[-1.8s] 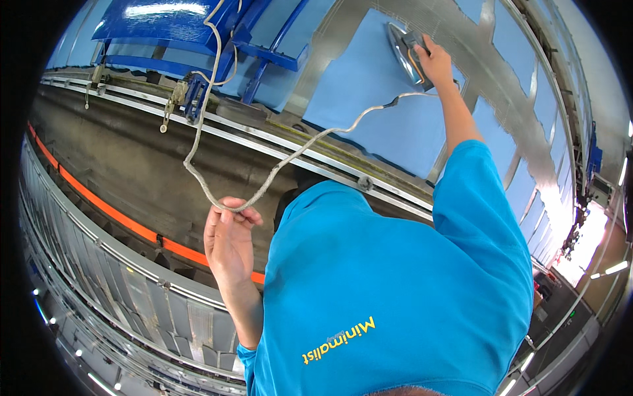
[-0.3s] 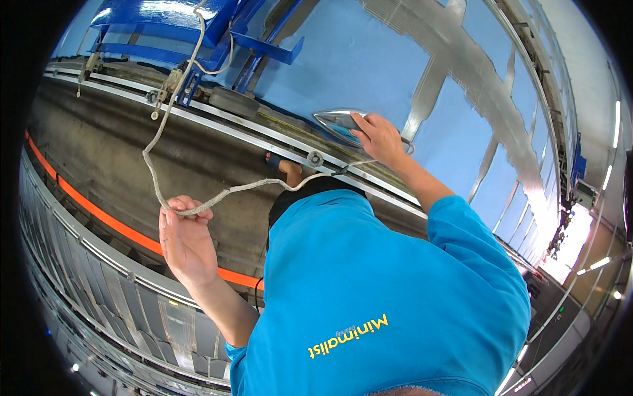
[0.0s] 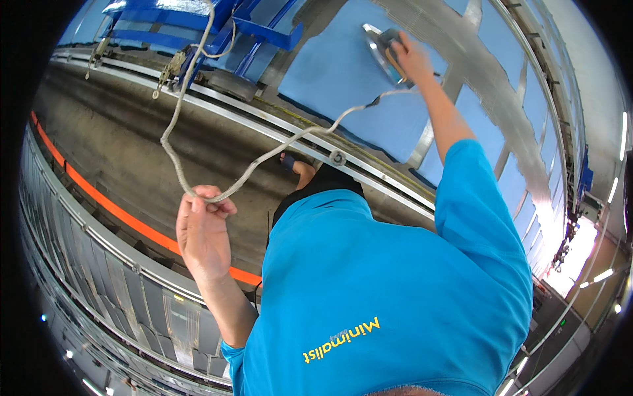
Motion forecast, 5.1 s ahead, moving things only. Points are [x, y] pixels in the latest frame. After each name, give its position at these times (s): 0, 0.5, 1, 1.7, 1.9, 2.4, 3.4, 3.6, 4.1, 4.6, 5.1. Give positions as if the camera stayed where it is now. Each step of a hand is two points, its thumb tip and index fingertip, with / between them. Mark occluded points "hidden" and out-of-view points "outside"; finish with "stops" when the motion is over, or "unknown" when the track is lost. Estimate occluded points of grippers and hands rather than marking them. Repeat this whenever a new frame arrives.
clothes iron: [389, 55] [342, 85] [278, 6] [206, 55] [223, 3] [202, 15] outside [116, 34] outside [97, 38] hidden
white braided power cord: [206, 200] [163, 197] [97, 153] [58, 126] [61, 107] [44, 118] hidden hidden hidden hidden hidden
left hand: [192, 202]/[210, 193] [151, 198]/[167, 188] [88, 156]/[99, 147] [51, 127]/[56, 119] [57, 109]/[63, 102] [42, 120]/[46, 114] unknown
right hand: [394, 45]/[399, 34] [352, 83]/[355, 67] outside [214, 48]/[215, 34] outside [203, 8]/outside outside [120, 31]/[122, 21] outside [98, 31]/[105, 21] unknown

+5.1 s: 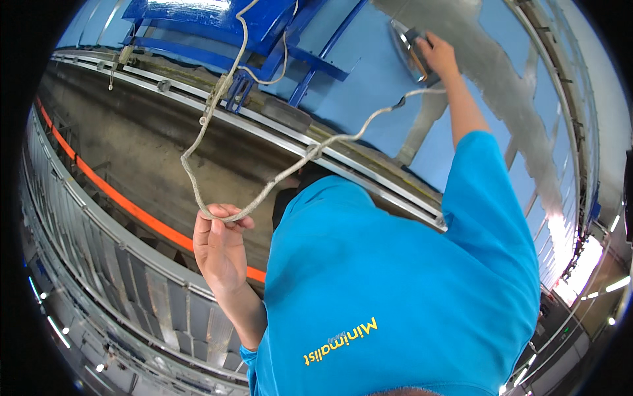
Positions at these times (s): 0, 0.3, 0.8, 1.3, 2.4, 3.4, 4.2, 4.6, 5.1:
clothes iron: [414, 52] [395, 65] [362, 45] [324, 81] outside [199, 18] outside [146, 7] outside
white braided power cord: [224, 219] [166, 184] [158, 135] [103, 158] [74, 110] [57, 111] hidden hidden hidden
left hand: [212, 223]/[220, 212] [158, 188]/[165, 175] [149, 136]/[161, 127] [97, 162]/[104, 152] [73, 113]/[77, 104] [53, 113]/[58, 108] unknown
right hand: [418, 40]/[424, 34] [400, 59]/[407, 50] [371, 38]/[376, 28] [331, 75]/[339, 61] outside [199, 13]/[212, 2] outside [148, 5]/outside outside

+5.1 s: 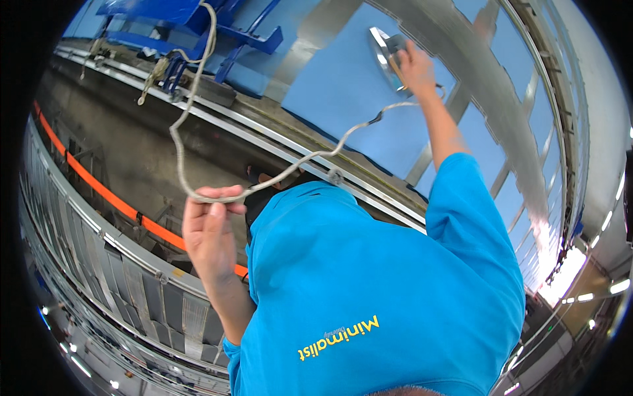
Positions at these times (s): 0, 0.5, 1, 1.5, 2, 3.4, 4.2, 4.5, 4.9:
clothes iron: [392, 59] [341, 112] [281, 22] [273, 3] [236, 5] outside outside [128, 17] [109, 8]
white braided power cord: [212, 200] [128, 183] [92, 154] [66, 105] [73, 80] hidden hidden hidden hidden
left hand: [214, 207]/[214, 189] [126, 189]/[130, 173] [91, 159]/[96, 145] [66, 108]/[72, 98] [71, 83]/[81, 73] unknown
right hand: [400, 53]/[405, 42] [349, 114]/[359, 100] [292, 17]/[298, 2] outside outside outside outside [127, 15]/[135, 5] [109, 1]/outside

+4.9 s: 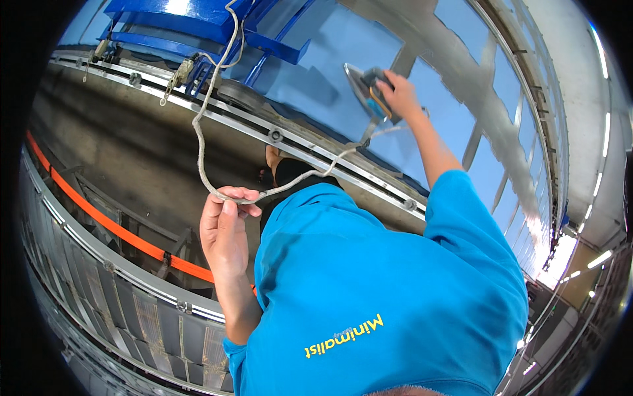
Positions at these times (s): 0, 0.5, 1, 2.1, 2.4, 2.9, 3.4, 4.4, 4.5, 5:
clothes iron: [371, 93] [349, 62] [342, 29] outside [196, 30] outside [132, 35] [110, 29] [109, 27] outside
white braided power cord: [230, 199] [166, 146] [162, 102] [70, 120] [54, 113] hidden hidden hidden hidden hidden
left hand: [226, 203]/[239, 193] [166, 147]/[177, 139] [157, 103]/[171, 95] [69, 121]/[76, 114] [52, 115]/[59, 107] unknown
right hand: [380, 83]/[386, 71] [357, 59]/[363, 50] [347, 20]/[356, 12] outside [198, 24]/[208, 14] outside [135, 34]/[140, 24] [112, 25]/[117, 16] [111, 23]/[116, 14] outside

